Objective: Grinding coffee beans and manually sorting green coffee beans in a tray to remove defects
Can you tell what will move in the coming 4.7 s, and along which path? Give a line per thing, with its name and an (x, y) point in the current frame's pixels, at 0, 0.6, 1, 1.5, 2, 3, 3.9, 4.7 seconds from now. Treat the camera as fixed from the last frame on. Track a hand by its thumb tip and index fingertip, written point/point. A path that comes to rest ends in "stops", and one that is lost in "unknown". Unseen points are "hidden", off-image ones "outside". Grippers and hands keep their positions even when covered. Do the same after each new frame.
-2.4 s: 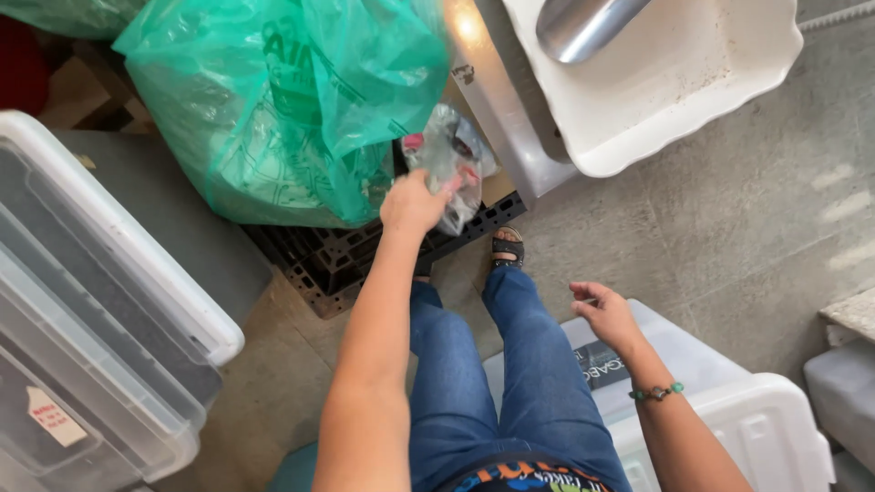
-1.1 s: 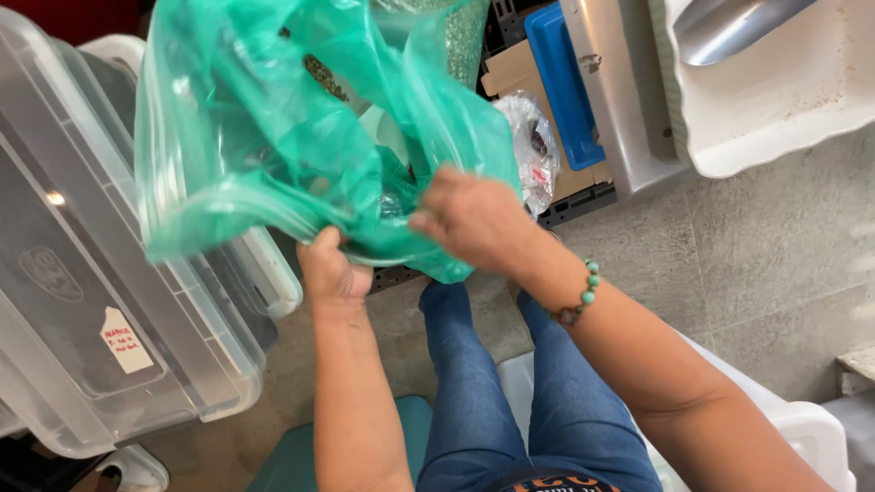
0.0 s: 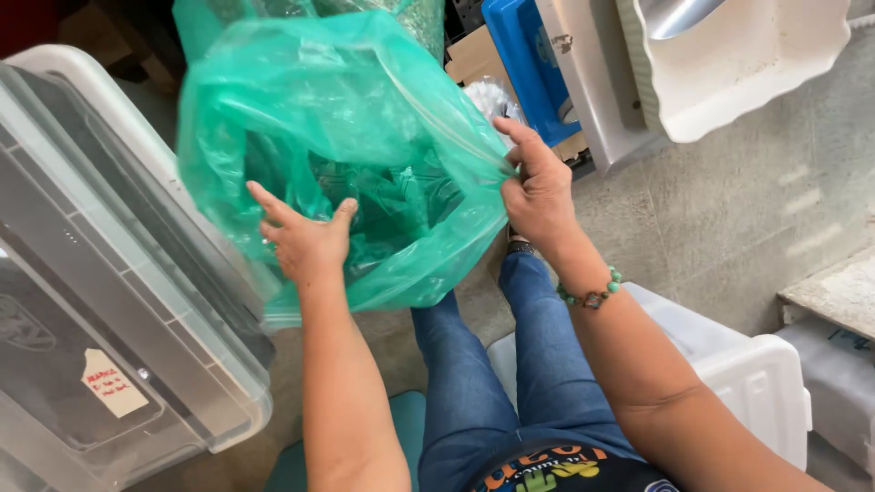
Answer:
large green zip bag of coffee beans: (342, 164) (308, 181) (333, 186) (322, 167) (313, 170) (335, 169) (329, 127) (324, 172)
white cut-off plastic jug scoop: (341, 131) (341, 131) (341, 131) (345, 131) (353, 132) (367, 154) (322, 204) (828, 141)
left hand: (351, 207)/(248, 186) (279, 233)/(253, 178) (267, 236)/(237, 165) (271, 238)/(241, 168) (255, 240)/(216, 174) (255, 239)/(223, 176) (259, 242)/(216, 196) (696, 57)/outside
right hand: (518, 181)/(498, 121) (396, 181)/(393, 155) (381, 167)/(385, 168) (348, 177)/(354, 160) (332, 134)/(355, 134) (415, 192)/(425, 190) (420, 263)/(437, 256) (823, 229)/(854, 270)

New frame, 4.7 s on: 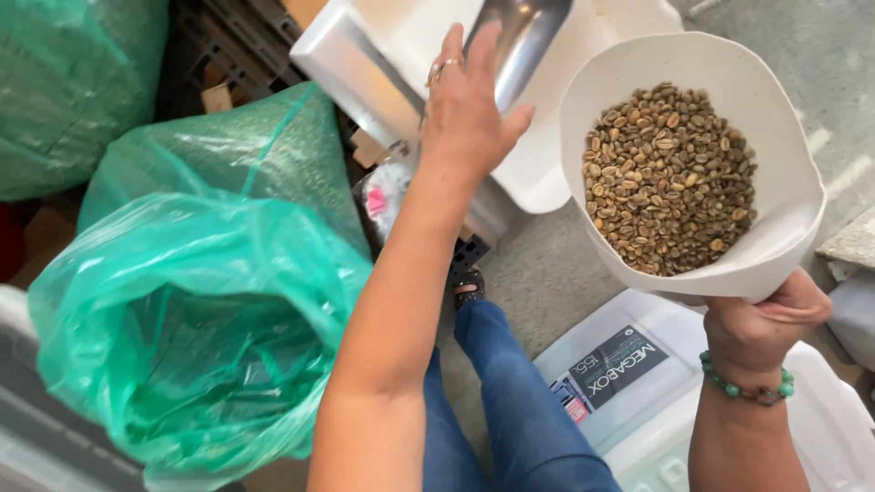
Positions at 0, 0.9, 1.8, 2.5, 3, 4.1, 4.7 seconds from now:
large green zip bag of coffee beans: (198, 335) (198, 335) (198, 335) (198, 335) (211, 327) (148, 337) (159, 353)
white cut-off plastic jug scoop: (690, 167) (676, 105) hidden (236, 320) (287, 264) (275, 262) (260, 298)
metal scoop: (520, 44) (479, 74) outside outside stops
left hand: (523, 113)/(490, 32) (468, 81)/(423, 32) outside outside (181, 372)/(144, 355) (152, 380)/(103, 360) (149, 377)/(96, 367)
right hand: (715, 268)/(758, 315) (690, 134)/(721, 127) unknown

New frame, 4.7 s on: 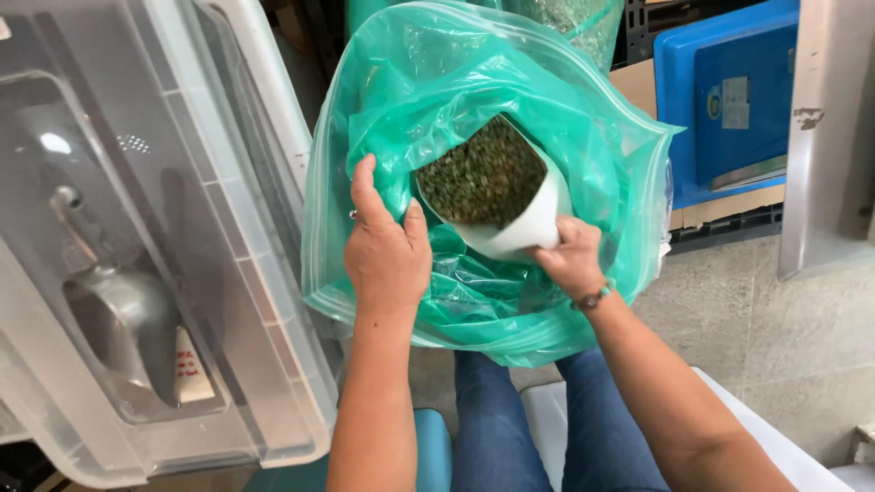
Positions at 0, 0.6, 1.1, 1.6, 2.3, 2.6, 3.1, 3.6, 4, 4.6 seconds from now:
large green zip bag of coffee beans: (485, 191) (490, 207) (497, 201) (482, 192) (506, 212) (508, 211) (479, 195) (477, 214) (452, 212) (449, 214)
white cut-off plastic jug scoop: (495, 189) (527, 205) (537, 209) (580, 269) outside outside outside (478, 167) (478, 172) (479, 177)
left hand: (407, 208)/(365, 160) (406, 217)/(365, 169) (420, 243)/(370, 169) (428, 276)/(375, 207) (446, 292)/(396, 242) (450, 291)/(399, 244) (403, 247)/(371, 238) (414, 259)/(394, 236) (401, 282)/(385, 260) (395, 272)/(377, 255)
right hand: (529, 245)/(544, 237) (571, 275)/(590, 268) (577, 284)/(598, 278) (643, 365)/(662, 365) outside outside outside (482, 195)/(490, 177) (465, 167)/(480, 164) (477, 170)/(492, 170)

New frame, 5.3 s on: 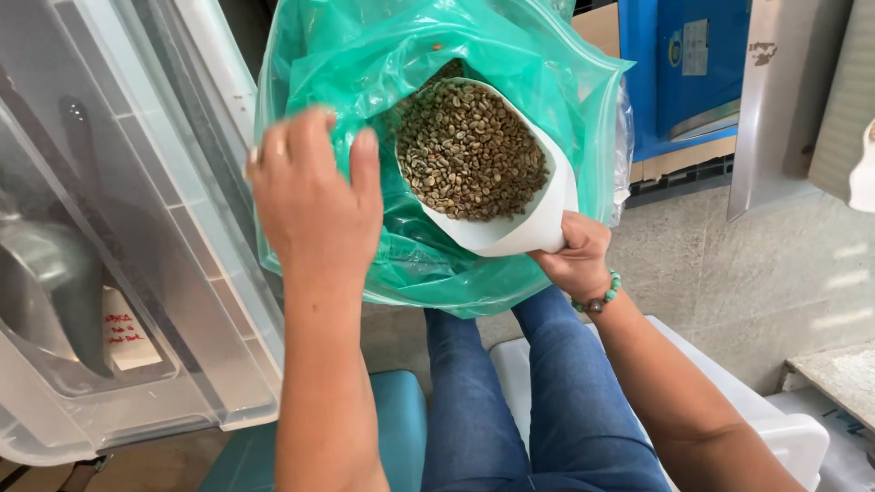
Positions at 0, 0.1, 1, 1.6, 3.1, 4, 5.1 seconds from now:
large green zip bag of coffee beans: (437, 157) (437, 157) (410, 137) (426, 152) stops
white cut-off plastic jug scoop: (488, 168) (492, 170) (539, 215) outside (599, 245) (490, 178) (490, 178)
left hand: (368, 130)/(336, 116) (389, 71)/(359, 49) (403, 73)/(384, 80) (477, 229)/(463, 209) (447, 250)/(429, 226) (484, 272)/(472, 240) (797, 217)/(787, 194)
right hand: (526, 240)/(545, 237) (531, 240)/(555, 246) (618, 297)/(620, 282) outside (686, 312)/(714, 301) (688, 350)/(698, 339) outside

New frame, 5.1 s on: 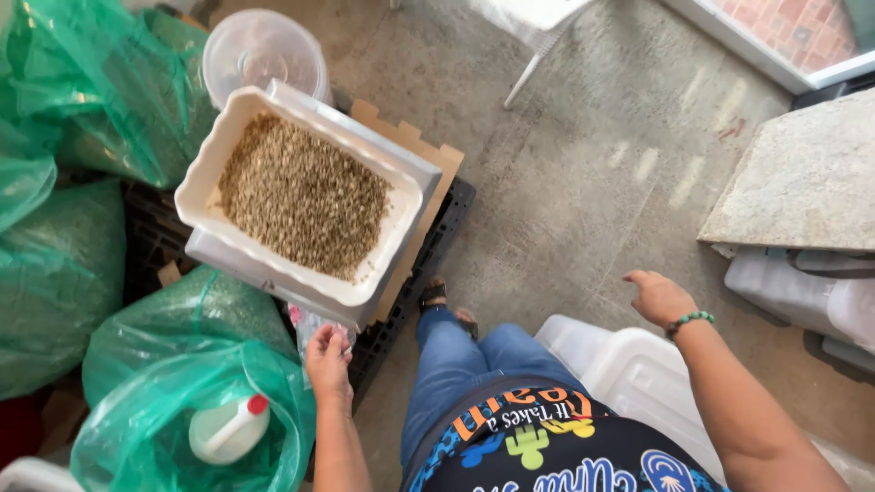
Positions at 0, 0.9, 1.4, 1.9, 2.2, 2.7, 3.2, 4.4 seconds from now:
white scalloped tray: (301, 195) (300, 197) (296, 199) (295, 210) (296, 212) (329, 198) outside outside
white woven plastic chair: (533, 25) outside outside (615, 11) (643, 9) stops
left hand: (339, 329)/(330, 321) (387, 187)/(363, 194) (386, 200)/(360, 213) (328, 278)/(300, 303) (329, 290)/(309, 303) (370, 283)/(344, 278) (371, 84)/(334, 71) outside
right hand: (637, 301)/(630, 275) outside (634, 40)/(650, 10) (611, 109)/(618, 93) (391, 179)/(381, 160) (413, 149)/(382, 137) outside outside

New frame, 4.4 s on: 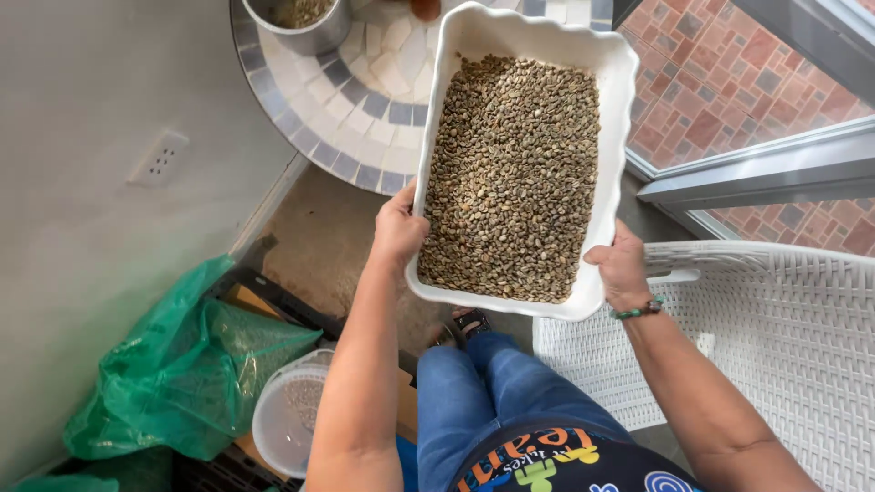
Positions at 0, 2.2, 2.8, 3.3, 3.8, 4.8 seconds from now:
white scalloped tray: (522, 164) (507, 102) (507, 102) (507, 102) (507, 94) (510, 92)
white woven plastic chair: (738, 348) (750, 227) (656, 226) (656, 179) stops
right hand: (582, 257)/(589, 228) (633, 194)/(636, 175) (627, 206)/(643, 174) (703, 71)/(701, 65) (637, 27)/outside (508, 96)/(467, 78)

